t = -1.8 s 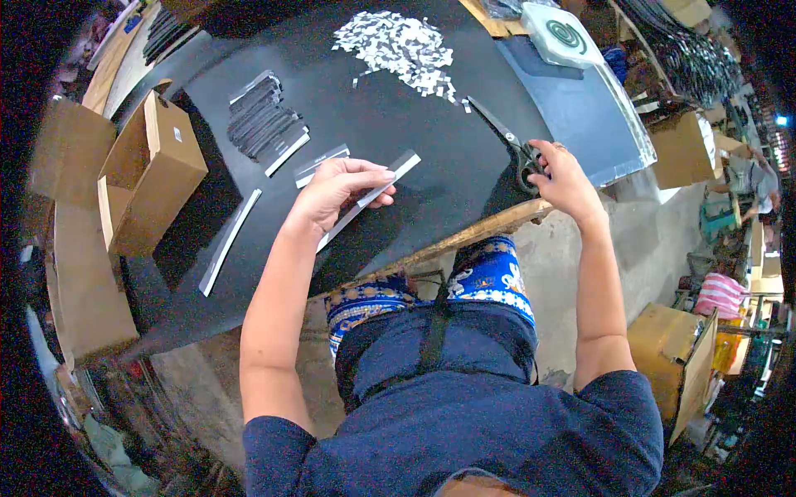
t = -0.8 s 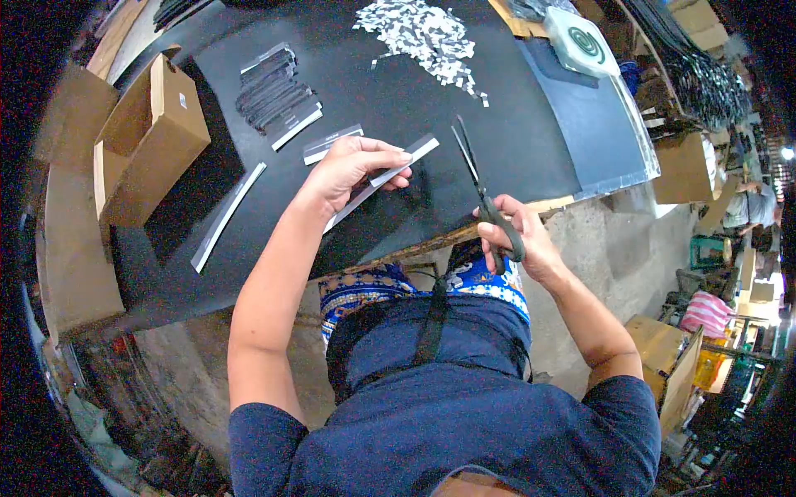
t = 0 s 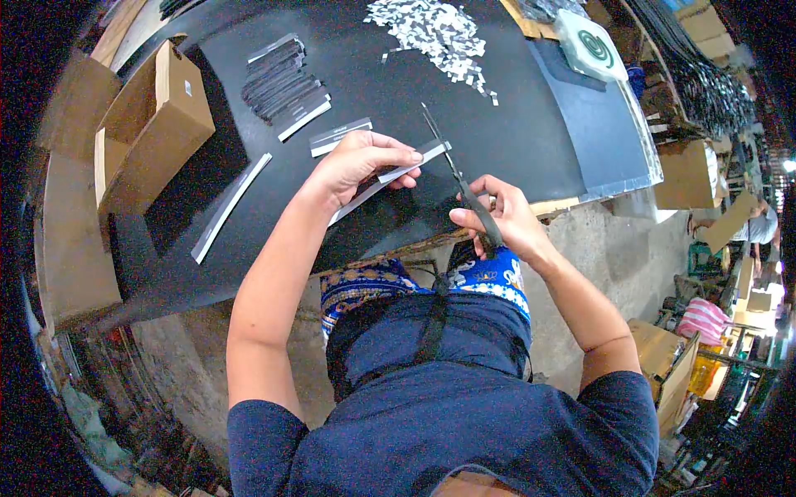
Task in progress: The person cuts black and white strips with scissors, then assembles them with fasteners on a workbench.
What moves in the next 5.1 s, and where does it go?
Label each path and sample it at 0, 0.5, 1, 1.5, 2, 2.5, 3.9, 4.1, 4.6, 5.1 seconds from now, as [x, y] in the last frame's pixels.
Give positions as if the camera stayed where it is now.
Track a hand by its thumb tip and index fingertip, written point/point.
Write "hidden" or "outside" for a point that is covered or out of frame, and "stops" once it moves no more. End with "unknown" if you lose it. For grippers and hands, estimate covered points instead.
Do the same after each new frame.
black-handled scissors: [463, 184] [462, 183] [473, 179] [476, 143] [476, 132] [462, 135] [461, 235] stops
long black and white strips: [386, 178] [385, 178] [385, 178] [423, 201] [423, 201] [413, 226] [388, 205] stops
right hand: [451, 214]/[464, 202] [451, 213]/[463, 202] [459, 210]/[471, 195] [466, 182]/[474, 151] [474, 173]/[477, 144] [466, 172]/[466, 144] [472, 279]/[472, 248] stops

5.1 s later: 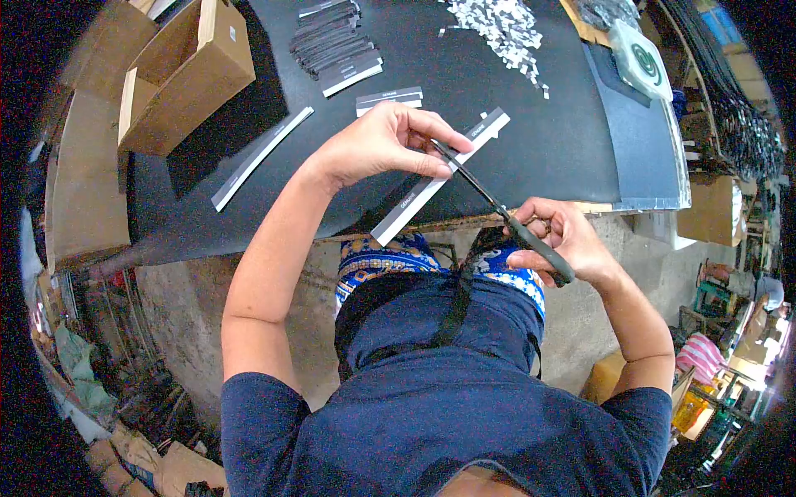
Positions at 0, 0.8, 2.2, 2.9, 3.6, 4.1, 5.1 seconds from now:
black-handled scissors: [506, 215] [526, 221] [566, 140] stops
long black and white strips: [438, 176] [403, 167] [338, 167] [324, 165] [324, 165] [410, 179] [449, 142]
short black and white strip: hidden hidden [406, 131] [399, 129] [496, 172] [477, 179] [477, 179]
short black and white strip: hidden hidden hidden hidden [415, 120] [423, 124] [440, 133]
left hand: [449, 177]/[466, 151] [415, 169]/[433, 139] [368, 151]/[387, 140] [359, 147]/[373, 139] [406, 140]/[399, 116] [457, 141]/[481, 117] [455, 158]/[467, 139]
right hand: [509, 261]/[512, 232] [538, 265]/[538, 229] [443, 129]/[443, 114] [427, 123]/[428, 112] [520, 162]/[514, 148] [476, 149]/[477, 130] [503, 151]/[502, 137]

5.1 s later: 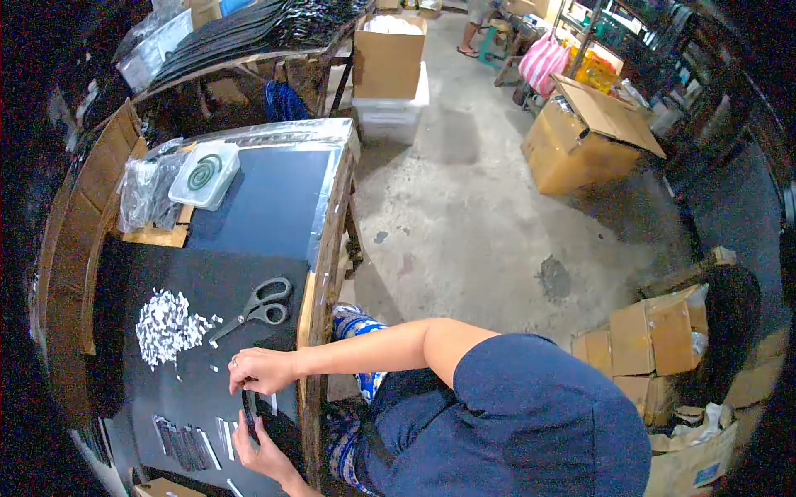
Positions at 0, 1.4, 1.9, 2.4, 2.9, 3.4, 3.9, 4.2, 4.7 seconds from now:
left hand: [254, 422]/[241, 413] [251, 428]/[243, 424] [250, 432]/[246, 432] [253, 435]/[247, 432] [253, 434]/[245, 434] [255, 439]/[244, 432] stops

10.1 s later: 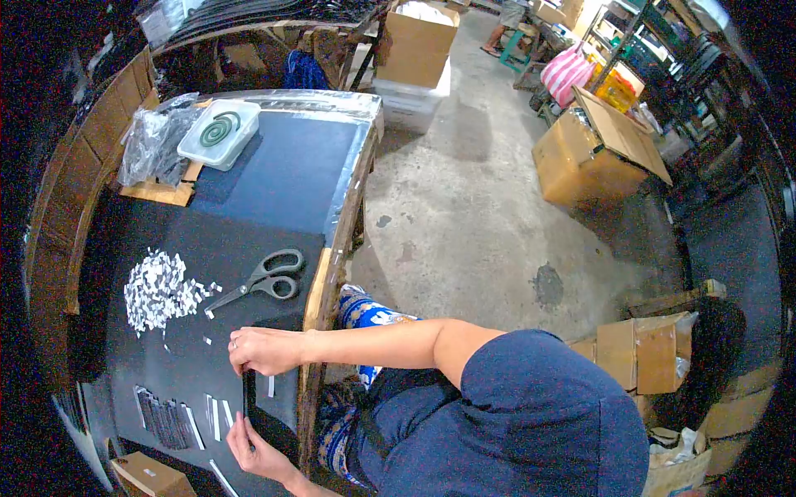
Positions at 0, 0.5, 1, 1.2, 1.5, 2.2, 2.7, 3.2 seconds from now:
short black and white strip: [271, 385] [271, 385] [271, 385] [271, 385] [271, 385] [271, 385] [264, 379] [247, 400]
right hand: [248, 371]/[246, 376] [246, 371]/[245, 373] [249, 370]/[245, 374] [247, 368]/[243, 370] [244, 361]/[239, 366] [243, 359]/[234, 363] [269, 361]/[260, 358] [249, 385]/[243, 384]

